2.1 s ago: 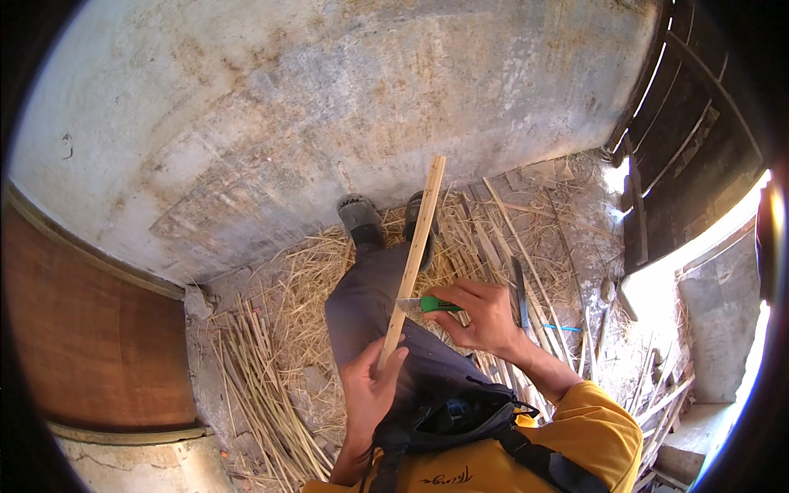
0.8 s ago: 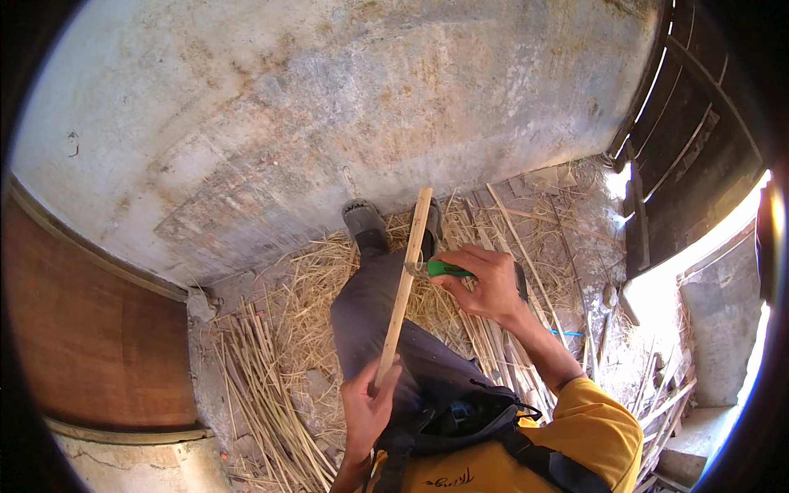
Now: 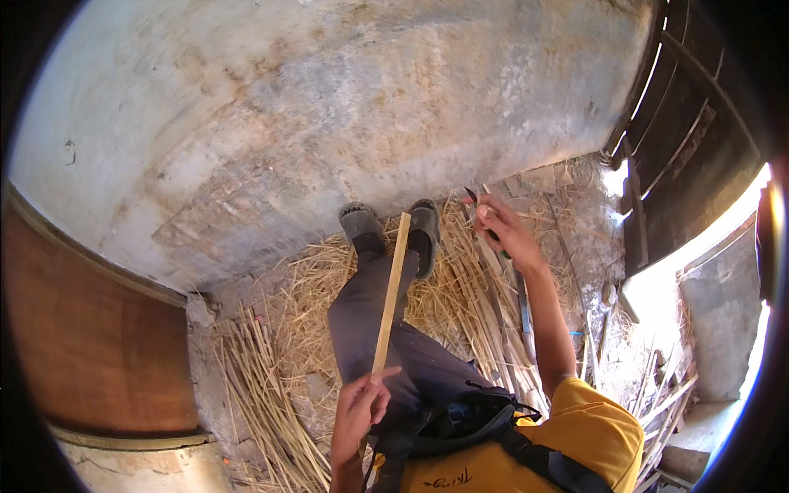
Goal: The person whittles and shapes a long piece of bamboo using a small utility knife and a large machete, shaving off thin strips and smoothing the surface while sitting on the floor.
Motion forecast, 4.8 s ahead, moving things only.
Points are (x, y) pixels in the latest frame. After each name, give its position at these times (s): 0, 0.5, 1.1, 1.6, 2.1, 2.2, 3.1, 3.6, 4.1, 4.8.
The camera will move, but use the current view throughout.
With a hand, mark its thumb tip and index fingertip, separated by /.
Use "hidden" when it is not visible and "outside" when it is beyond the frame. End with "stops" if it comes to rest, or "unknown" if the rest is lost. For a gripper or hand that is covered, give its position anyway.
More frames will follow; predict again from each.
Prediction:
long bamboo strip: (388, 314) (392, 307) (390, 306) (391, 307) (402, 288) (404, 288) (402, 276) (396, 277) (390, 274) (397, 287)
green utility knife: (486, 222) (478, 223) (491, 234) (505, 236) (436, 311) (432, 321) (421, 327) (417, 322) (413, 319) (441, 248)
left hand: (376, 373)/(395, 370) (381, 360)/(404, 359) (378, 356)/(402, 357) (381, 355)/(406, 356) (397, 343)/(411, 333) (399, 344)/(411, 333) (393, 342)/(395, 338) (391, 339)/(393, 344) (387, 340)/(389, 343) (387, 346)/(392, 355)
right hand: (478, 206)/(469, 204) (475, 232)/(471, 203) (494, 240)/(481, 210) (508, 248)/(497, 211) (425, 325)/(429, 299) (418, 334)/(424, 309) (409, 339)/(417, 318) (407, 331)/(414, 313) (402, 328)/(406, 308) (425, 253)/(435, 236)

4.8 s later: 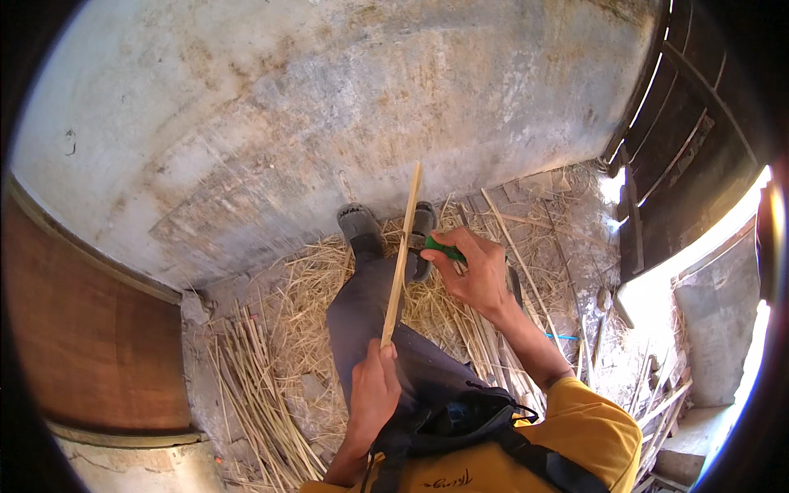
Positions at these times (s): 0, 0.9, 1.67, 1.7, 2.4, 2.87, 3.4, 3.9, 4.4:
long bamboo strip: (397, 287) (403, 312) (443, 296) (447, 293) (402, 240) (446, 231) (445, 219) (418, 213) (416, 214)
green utility knife: (441, 249) (470, 229) (513, 203) (522, 197) (534, 197) (476, 261) (471, 265) (437, 312) (427, 324)
left hand: (386, 346)/(391, 356) (378, 360)/(399, 382) (381, 393)/(396, 362) (379, 396)/(392, 363) (357, 371)/(366, 382) (391, 348)/(419, 355) (391, 338)/(417, 352) (394, 338)/(406, 343) (399, 340)/(403, 342)
right hand: (426, 254)/(436, 237) (444, 222)/(431, 212) (503, 206)/(479, 186) (513, 199)/(488, 180) (518, 176)/(515, 159) (439, 272)/(433, 242) (432, 272)/(421, 241) (424, 327)/(429, 300) (415, 341)/(426, 315)

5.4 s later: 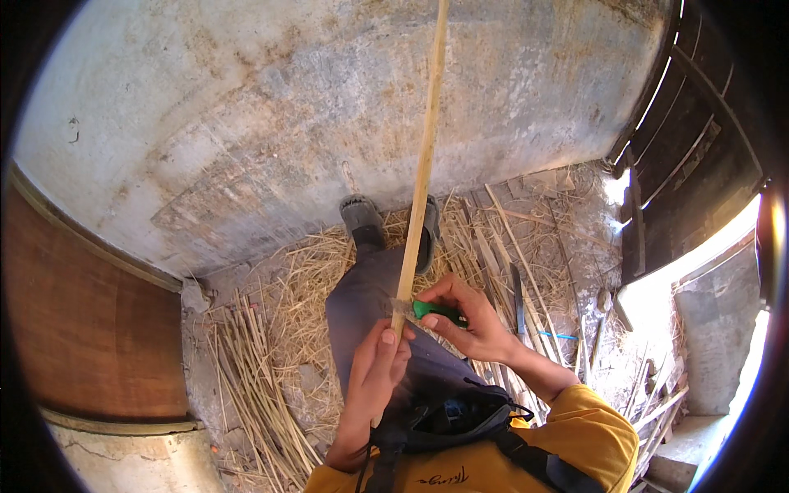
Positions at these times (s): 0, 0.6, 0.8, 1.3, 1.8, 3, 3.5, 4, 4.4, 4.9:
long bamboo strip: (419, 207) (407, 206) (409, 207) (407, 206) (400, 206) (399, 213) (406, 212) (409, 213) (401, 215) (395, 215)
green utility knife: (433, 313) (430, 325) (427, 325) (422, 316) (418, 305) (428, 298) (421, 311) (425, 297) (419, 291) (413, 286)
left hand: (388, 327)/(408, 336) (387, 326)/(409, 333) (392, 330)/(406, 335) (395, 332)/(392, 321) (388, 326)/(388, 316) (374, 337)/(387, 332) (387, 337)/(392, 329) (391, 340)/(392, 338) (384, 337)/(382, 334) (381, 336)/(378, 336)
right hand: (423, 320)/(423, 299) (424, 342)/(424, 317) (420, 338)/(422, 315) (415, 329)/(420, 308) (409, 318)/(413, 300) (416, 311)/(419, 289) (409, 327)/(412, 304) (413, 308)/(419, 287) (406, 304)/(411, 284) (402, 298)/(408, 277)

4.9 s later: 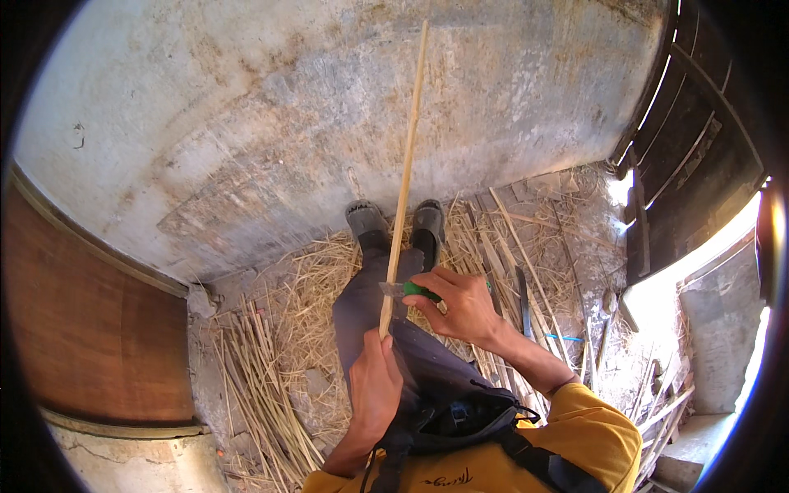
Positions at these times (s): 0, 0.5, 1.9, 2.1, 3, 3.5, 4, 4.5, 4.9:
long bamboo strip: (401, 219) (411, 231) (447, 232) (456, 225) (457, 221) (442, 209) (427, 203) stops
green utility knife: (419, 290) (438, 227) (471, 229) (478, 225) (488, 231) (451, 278) (435, 311) (425, 326) (432, 318)
left hand: (387, 339)/(384, 339) (393, 355)/(387, 356) (380, 371)/(395, 379) (382, 364)/(392, 358) (383, 355)/(389, 364) (388, 352)/(395, 360) (392, 344)/(399, 346) (396, 342)/(398, 337) (398, 345)/(401, 340)
right hand: (408, 301)/(414, 281) (426, 242)/(432, 227) (458, 216)/(441, 204) (466, 214)/(450, 207) (452, 236)/(451, 198) (433, 290)/(449, 265) (417, 325)/(431, 301) (414, 339)/(426, 318) (418, 330)/(431, 309)

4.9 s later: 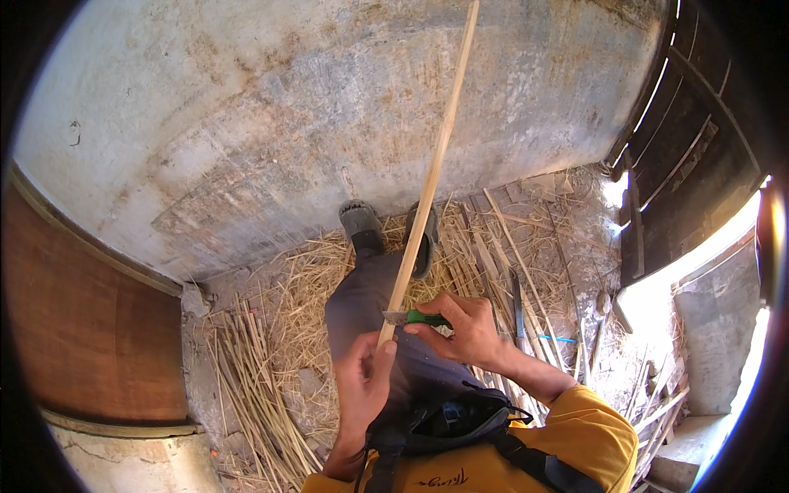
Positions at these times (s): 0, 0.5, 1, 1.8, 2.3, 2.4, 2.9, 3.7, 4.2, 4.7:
long bamboo strip: (425, 203) (425, 211) (427, 217) (416, 225) (412, 229) (412, 232) (428, 273) (440, 244) (436, 239) (413, 241)
green utility knife: (424, 318) (434, 302) (441, 287) (436, 280) (435, 270) (439, 262) (496, 173) (479, 232) (467, 251) (446, 280)
left hand: (390, 345)/(392, 340) (390, 349)/(392, 348) (387, 354)/(389, 352) (385, 361)/(382, 360) (381, 362)/(379, 363) (381, 364)/(380, 366) (382, 391)/(380, 392) (370, 383)/(386, 392) (387, 349)/(406, 354) (381, 334)/(401, 327)
right hand: (410, 330)/(423, 309) (419, 315)/(433, 292) (421, 303)/(436, 281) (420, 292)/(435, 271) (420, 281)/(434, 262) (421, 274)/(436, 257) (488, 167)/(492, 176) (455, 226)/(453, 215) (436, 250)/(433, 236) (439, 287)/(440, 263)

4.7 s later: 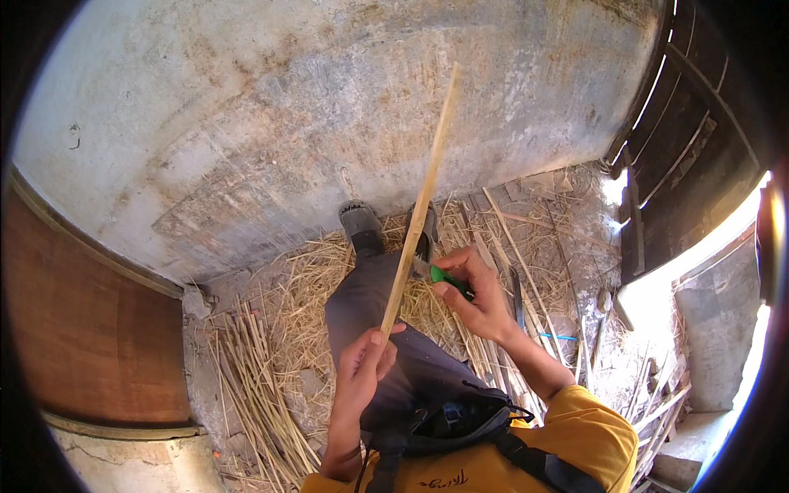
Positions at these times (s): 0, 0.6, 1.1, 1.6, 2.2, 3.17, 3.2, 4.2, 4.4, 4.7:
long bamboo strip: (412, 240) (413, 232) (423, 226) (423, 224) (420, 225) (419, 236) (418, 236) (401, 248) (368, 258) (372, 259)
green utility knife: (445, 279) (429, 299) (425, 304) (424, 308) (431, 296) (432, 278) (432, 278) (441, 271) (469, 257) (486, 319)
left hand: (381, 333)/(401, 326) (390, 333)/(396, 319) (394, 336)/(407, 324) (396, 334)/(410, 322) (399, 337)/(410, 325) (399, 347)/(405, 332) (399, 348)/(405, 334) (380, 353)/(394, 344) (358, 342)/(377, 337) (360, 336)/(382, 334)
right hand: (438, 285)/(440, 261) (421, 309)/(418, 285) (423, 314)/(420, 298) (422, 322)/(422, 311) (425, 311)/(428, 302) (426, 294)/(430, 284) (427, 291)/(430, 281) (431, 280)/(435, 263) (465, 259)/(465, 256) (481, 322)/(489, 313)

